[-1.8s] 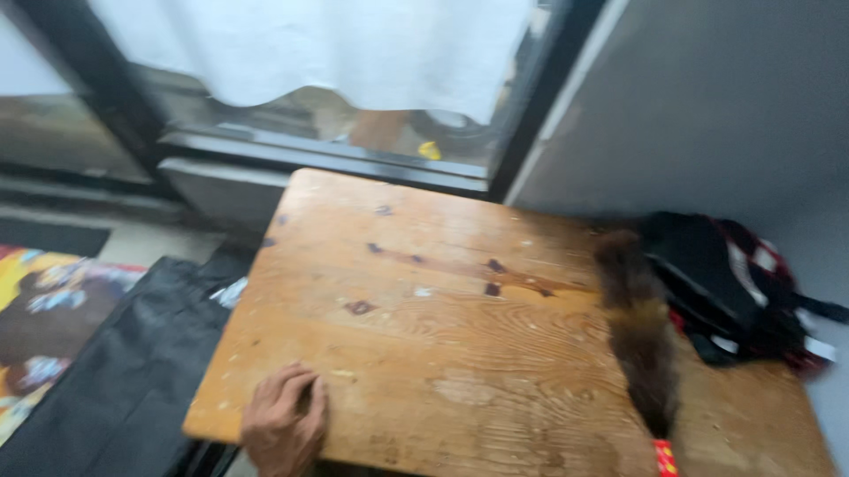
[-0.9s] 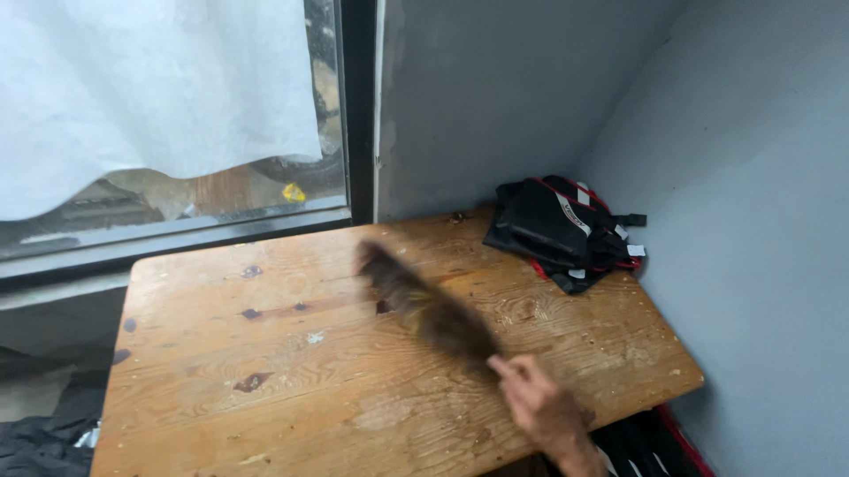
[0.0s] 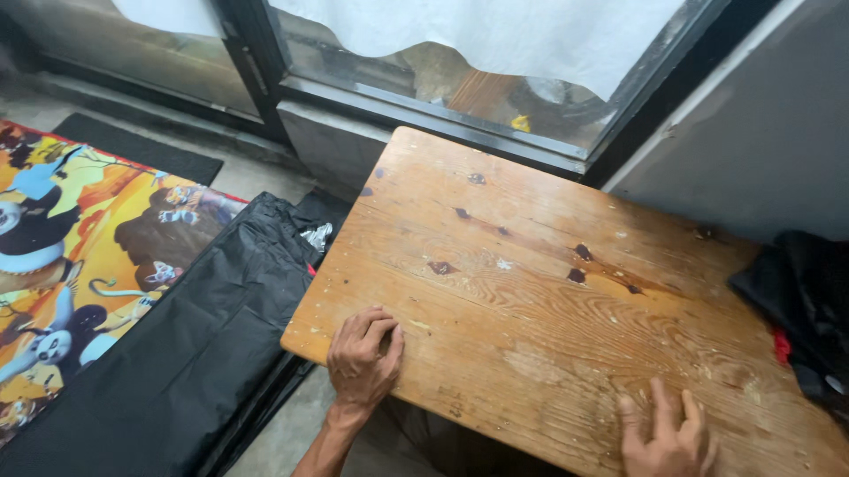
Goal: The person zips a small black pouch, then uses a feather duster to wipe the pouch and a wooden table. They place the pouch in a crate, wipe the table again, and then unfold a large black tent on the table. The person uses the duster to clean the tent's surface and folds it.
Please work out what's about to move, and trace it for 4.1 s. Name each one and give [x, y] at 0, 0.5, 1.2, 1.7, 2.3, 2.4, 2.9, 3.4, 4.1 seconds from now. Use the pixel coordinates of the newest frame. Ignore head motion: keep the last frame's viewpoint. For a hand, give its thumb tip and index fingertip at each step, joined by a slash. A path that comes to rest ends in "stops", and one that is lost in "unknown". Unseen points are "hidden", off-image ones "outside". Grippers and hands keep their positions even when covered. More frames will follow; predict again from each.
black and red tent fabric: [166, 351] [166, 351] [166, 351] [166, 351] [153, 346] [147, 346] [144, 353] [142, 387] [163, 438]
left hand: [398, 334]/[398, 334] [396, 334]/[396, 334] [396, 335]/[398, 335] [234, 338]/[235, 340] [212, 360]/[219, 352] [189, 361]/[194, 349] [193, 377]/[197, 365] [234, 373]/[238, 365] outside
right hand: [637, 406]/[672, 391] [630, 404]/[664, 392] [631, 409]/[662, 393] [632, 409]/[663, 392] [632, 404]/[663, 390] [633, 405]/[663, 390] [632, 403]/[662, 389] outside/[325, 428] [321, 373]/[341, 372]

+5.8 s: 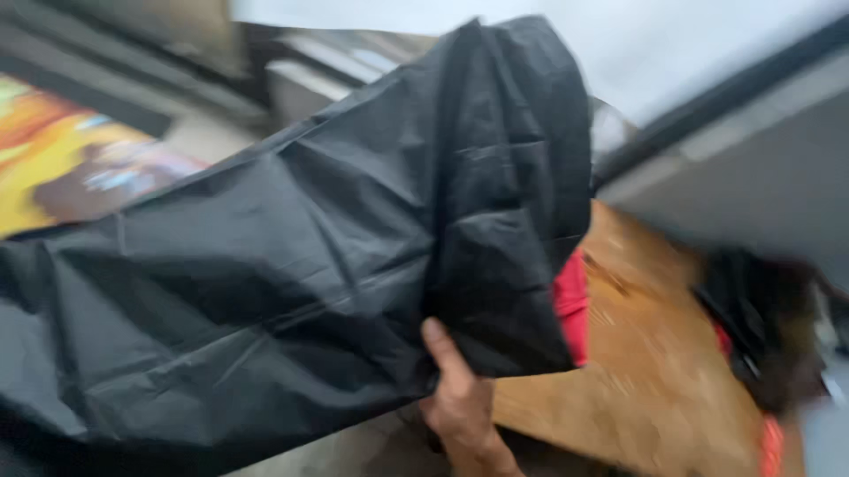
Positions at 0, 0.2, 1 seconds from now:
black and red tent fabric: [292, 285] [462, 300] [576, 350]
right hand: [423, 366]/[442, 328] [646, 415]/[639, 418] [658, 445]/[691, 420]

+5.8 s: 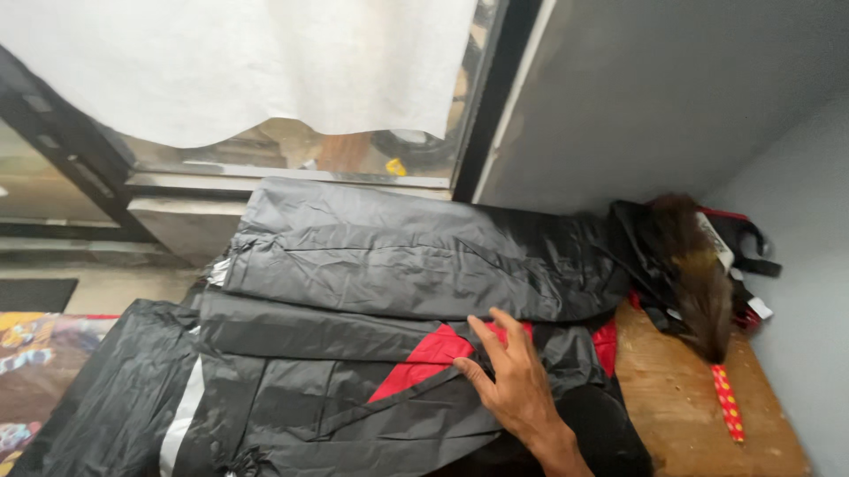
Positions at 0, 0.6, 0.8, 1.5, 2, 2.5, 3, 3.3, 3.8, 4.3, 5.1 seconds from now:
brown feather duster with red handle: [703, 302] [703, 302] [703, 302] [657, 279] [530, 284] [549, 282] [424, 253] [320, 263] [307, 248] [300, 245] [431, 257]
black and red tent fabric: [405, 331] [401, 306] [388, 293] [397, 311] [390, 307] [386, 300] [417, 315] [415, 306] [424, 310] [419, 307] [405, 312]
left hand: [466, 474]/[462, 450] [340, 334]/[331, 293] [341, 331]/[328, 289] [400, 295]/[384, 255] [403, 299]/[386, 262] [404, 298]/[387, 260] [429, 324]/[419, 288] [424, 318]/[421, 282] [432, 317]/[424, 283] stops
right hand: [459, 368]/[474, 323] [459, 373]/[469, 330] [520, 344]/[530, 311] [619, 397]/[639, 373] [539, 364]/[537, 341] [546, 368]/[544, 347] [448, 341]/[441, 317] [395, 320]/[377, 308] [387, 284]/[368, 276] [383, 282]/[364, 275] [491, 327]/[481, 311]

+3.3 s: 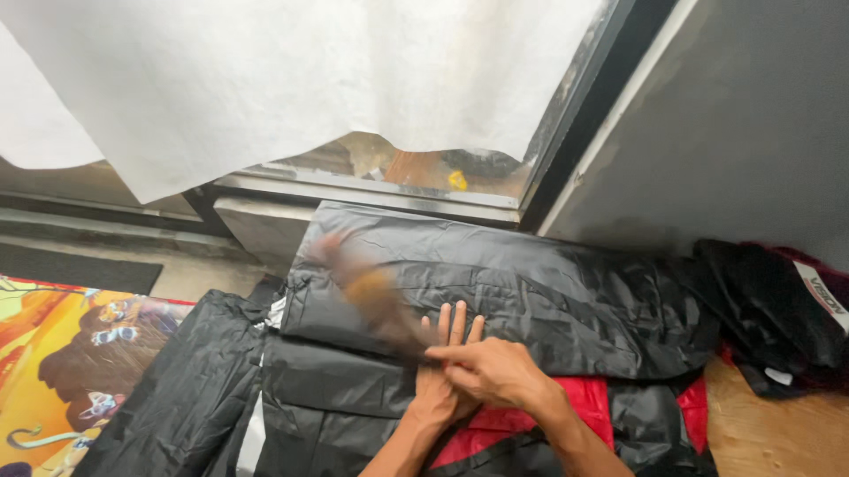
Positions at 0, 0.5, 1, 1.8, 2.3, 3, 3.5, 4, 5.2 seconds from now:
brown feather duster with red handle: [381, 307] [368, 289] [361, 286] [497, 301] [628, 341] [617, 356] [588, 349] [614, 344] [402, 307]
black and red tent fabric: [478, 351] [485, 354] [480, 348] [465, 354] [456, 344] [455, 348] [458, 353] [452, 356] [467, 362]
left hand: [487, 365]/[483, 324] [495, 362]/[486, 323] [493, 367]/[483, 324] [497, 368]/[482, 324] [494, 369]/[481, 321] [495, 368]/[482, 321] [496, 368]/[483, 321] [498, 363]/[483, 320] [542, 430]/[520, 373]
right hand: [458, 370]/[438, 352] [449, 329]/[427, 316] [445, 327]/[423, 314] [564, 384]/[550, 360] [647, 447]/[633, 417] [680, 461]/[666, 431] [667, 455]/[652, 426] [651, 456]/[635, 423] [448, 404]/[444, 363]

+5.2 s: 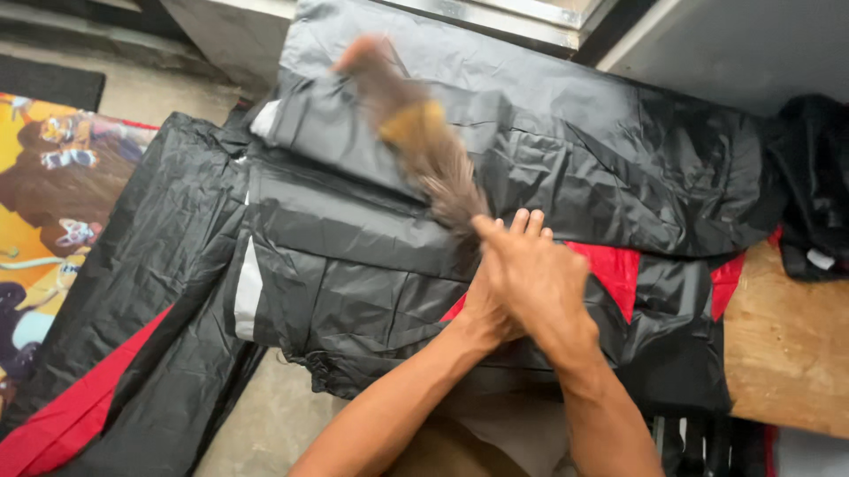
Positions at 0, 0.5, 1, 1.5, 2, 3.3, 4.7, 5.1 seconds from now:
brown feather duster with red handle: [428, 152] [404, 162] [411, 78] [443, 138] [684, 261] [816, 322] [584, 221] [573, 238]
black and red tent fabric: [491, 225] [500, 217] [499, 224] [481, 228] [464, 221] [513, 226] [464, 222] [461, 226]
left hand: [565, 300]/[551, 242] [557, 292]/[555, 239] [568, 296]/[557, 238] [570, 287]/[560, 233] [518, 249]/[521, 199] [433, 277]/[440, 284] [475, 314]/[475, 192] [474, 318]/[472, 193]
right hand: [474, 272]/[473, 227] [491, 267]/[494, 228] [456, 218]/[451, 193] [528, 306]/[527, 261] [647, 377]/[652, 352] [756, 407]/[782, 415] [622, 353]/[609, 314] [598, 369]/[594, 332]

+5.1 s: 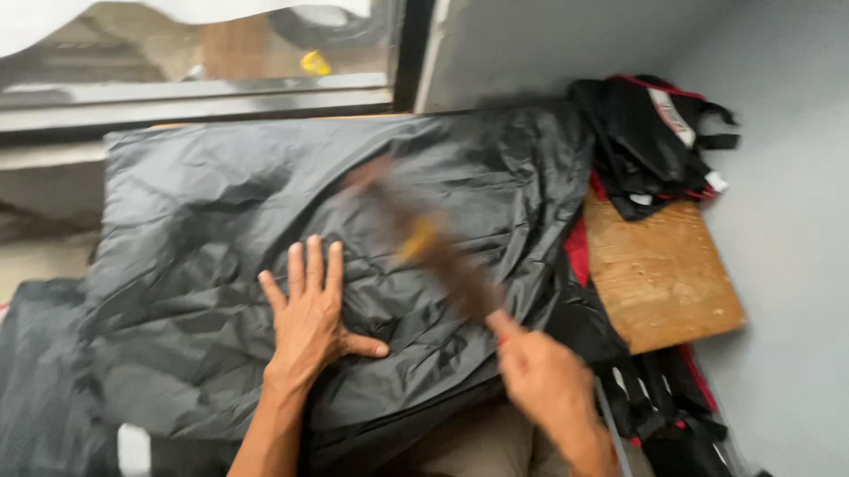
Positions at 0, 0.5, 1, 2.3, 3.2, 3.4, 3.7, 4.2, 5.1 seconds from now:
brown feather duster with red handle: [438, 257] [385, 212] [302, 231] [248, 324] [330, 278] [411, 256] [358, 322] [454, 280] [372, 328]
black and red tent fabric: [338, 285] [366, 276] [364, 280] [371, 274] [363, 282] [356, 288] [357, 282] [352, 286] [378, 284]
left hand: [387, 364]/[334, 253] [444, 385]/[398, 313] [446, 399]/[403, 320] [380, 437]/[320, 369] [329, 337]/[272, 284] [338, 354]/[275, 280] [326, 356]/[272, 284] [339, 354]/[274, 281] [289, 387]/[218, 319]
right hand: [500, 364]/[487, 331] [452, 331]/[439, 295] [394, 320]/[373, 296] [358, 290]/[344, 275] [407, 377]/[394, 337] [461, 364]/[454, 327] [454, 420]/[438, 381] [489, 404]/[482, 364] [445, 448]/[424, 410]

